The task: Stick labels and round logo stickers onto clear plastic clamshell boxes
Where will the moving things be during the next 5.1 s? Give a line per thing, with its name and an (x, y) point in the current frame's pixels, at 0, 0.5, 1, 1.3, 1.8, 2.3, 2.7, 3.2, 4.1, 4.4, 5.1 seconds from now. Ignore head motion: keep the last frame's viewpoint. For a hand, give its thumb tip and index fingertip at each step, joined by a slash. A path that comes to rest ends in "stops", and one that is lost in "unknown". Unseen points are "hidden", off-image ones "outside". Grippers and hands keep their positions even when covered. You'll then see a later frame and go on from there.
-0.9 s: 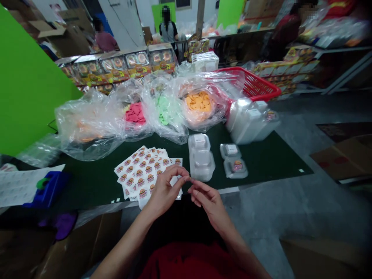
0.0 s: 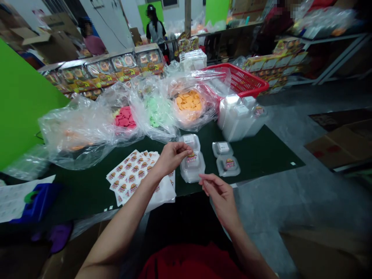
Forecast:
clear plastic clamshell box: (192, 154) (192, 154) (192, 155) (231, 148) (223, 157) stops
round burger logo sticker: (191, 155) (192, 160) (197, 156) (237, 152) (228, 163) stops
white sheet of burger logo stickers: (160, 186) (160, 186) (160, 186) (160, 186) (160, 186) (158, 191) (156, 195) (155, 190) (154, 186) (153, 182) (143, 182)
round burger logo sticker: hidden hidden hidden hidden hidden (164, 197) (163, 199) (162, 193) (160, 192) (150, 188) (171, 197)
left hand: (194, 152)/(192, 156) (189, 153)/(181, 139) (167, 166)/(162, 159) (163, 171)/(161, 166) (158, 177)/(158, 176) (158, 196)/(163, 185) (163, 208)/(166, 205) (156, 196)/(159, 197) (157, 195)/(160, 198) (146, 188)/(148, 191) (166, 200)/(169, 195)
right hand: (204, 180)/(198, 175) (193, 168)/(190, 163) (185, 167)/(196, 145) (225, 159)/(238, 145) (223, 169)/(231, 159) (170, 212)/(171, 210) (164, 206)/(165, 207) (166, 200)/(165, 205) (165, 199)/(161, 202) (166, 192)/(167, 200) (172, 199)/(172, 200)

